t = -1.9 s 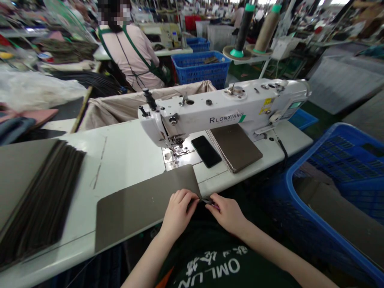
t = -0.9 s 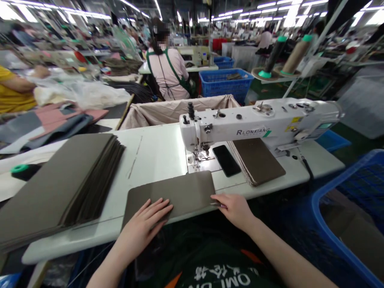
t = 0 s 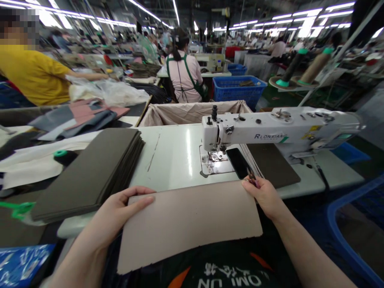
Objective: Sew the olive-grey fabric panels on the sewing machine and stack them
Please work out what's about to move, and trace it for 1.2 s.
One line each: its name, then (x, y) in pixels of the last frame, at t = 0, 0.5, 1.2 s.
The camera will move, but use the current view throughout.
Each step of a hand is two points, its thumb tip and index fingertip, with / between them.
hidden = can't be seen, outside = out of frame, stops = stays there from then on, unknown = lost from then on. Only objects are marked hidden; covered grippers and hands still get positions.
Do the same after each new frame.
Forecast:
olive-grey fabric panel: (193, 222) (150, 192) (98, 157)
small thread snips: (253, 180) (220, 185) (210, 195)
right hand: (243, 182)/(244, 187) (212, 186)/(210, 184) (211, 197)/(205, 193)

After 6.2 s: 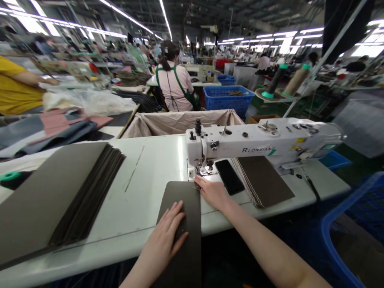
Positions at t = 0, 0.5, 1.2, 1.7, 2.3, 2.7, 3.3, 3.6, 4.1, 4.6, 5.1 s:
olive-grey fabric panel: (180, 236) (183, 222) (184, 221) (188, 214) (187, 213) (187, 214) (185, 215) (186, 211) (185, 198) (184, 185) (183, 171)
left hand: (181, 233)/(182, 218) (192, 209)/(193, 196) (190, 212)/(192, 191) (196, 201)/(197, 180) (196, 200)/(197, 180) unknown

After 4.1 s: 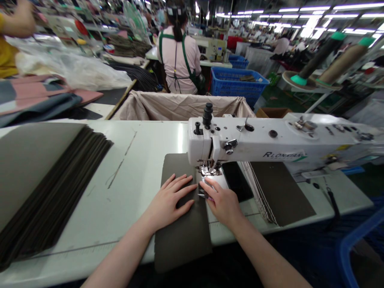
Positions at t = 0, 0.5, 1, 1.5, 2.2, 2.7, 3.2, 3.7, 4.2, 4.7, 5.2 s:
olive-grey fabric panel: (182, 203) (182, 187) (181, 169) (179, 157) hidden hidden (179, 147) (176, 159) (146, 234) (164, 235) (167, 236)
small thread snips: (203, 195) (204, 195) (203, 195) (203, 195) (203, 195) (204, 195) (204, 196) (206, 194) (229, 218) (239, 251) (233, 246)
right hand: (210, 197)/(202, 183) (210, 197)/(202, 183) (210, 197)/(202, 183) (211, 197)/(202, 183) (211, 198)/(201, 183) (211, 198)/(202, 183) (211, 197)/(203, 183) (210, 198)/(204, 184) (227, 222)/(223, 218) (239, 259)/(240, 258) (233, 256)/(234, 257)

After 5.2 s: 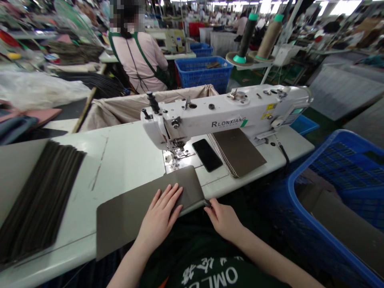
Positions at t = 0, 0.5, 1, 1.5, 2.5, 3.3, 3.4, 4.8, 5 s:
olive-grey fabric panel: (149, 208) (150, 207) (152, 206) (154, 202) (162, 232) outside outside outside outside
olive-grey fabric panel: (239, 151) (239, 151) (239, 151) (239, 151) (239, 151) (239, 151) (239, 151) (228, 161) (194, 210)
small thread snips: (208, 203) (207, 202) (207, 204) (199, 199) (221, 177) (206, 179) (205, 181) (240, 215) (210, 197)
right hand: (208, 209)/(210, 210) (208, 207)/(209, 209) (205, 208)/(203, 194) (197, 204)/(190, 191) (208, 181)/(207, 179) (196, 187)/(194, 184) (196, 188)/(194, 187) (239, 206)/(227, 195) (179, 287)/(171, 287)

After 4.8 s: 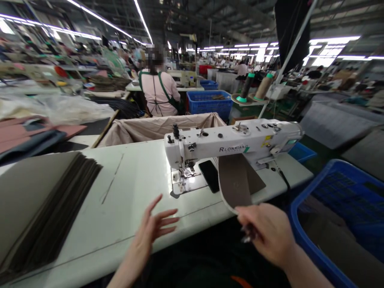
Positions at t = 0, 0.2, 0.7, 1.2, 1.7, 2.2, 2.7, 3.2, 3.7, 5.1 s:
olive-grey fabric panel: (234, 182) (202, 229) (162, 225) (168, 220) (172, 217) (171, 216) (170, 215) (170, 212) (168, 202) (162, 166)
small thread snips: (247, 234) (218, 216) (179, 191) (184, 191) stops
right hand: (246, 225)/(234, 213) outside (185, 192)/(177, 181) (189, 192)/(183, 183) stops

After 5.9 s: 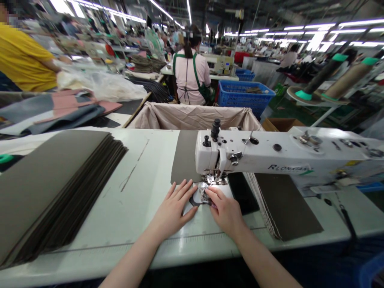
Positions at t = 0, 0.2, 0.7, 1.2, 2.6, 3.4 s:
olive-grey fabric panel: (187, 157) (187, 156) (187, 157) (187, 159) (172, 245) (173, 243)
small thread snips: (210, 203) (210, 203) (211, 204) (208, 199) (247, 264) (237, 255)
left hand: (196, 207)/(199, 187) (196, 207)/(199, 187) (196, 207)/(198, 187) (196, 207)/(197, 185) (227, 248)/(228, 243) (231, 249)/(229, 252)
right hand: (214, 205)/(206, 191) (214, 205)/(206, 191) (214, 205)/(206, 191) (214, 205)/(207, 192) (246, 274)/(247, 274) (238, 263)/(240, 266)

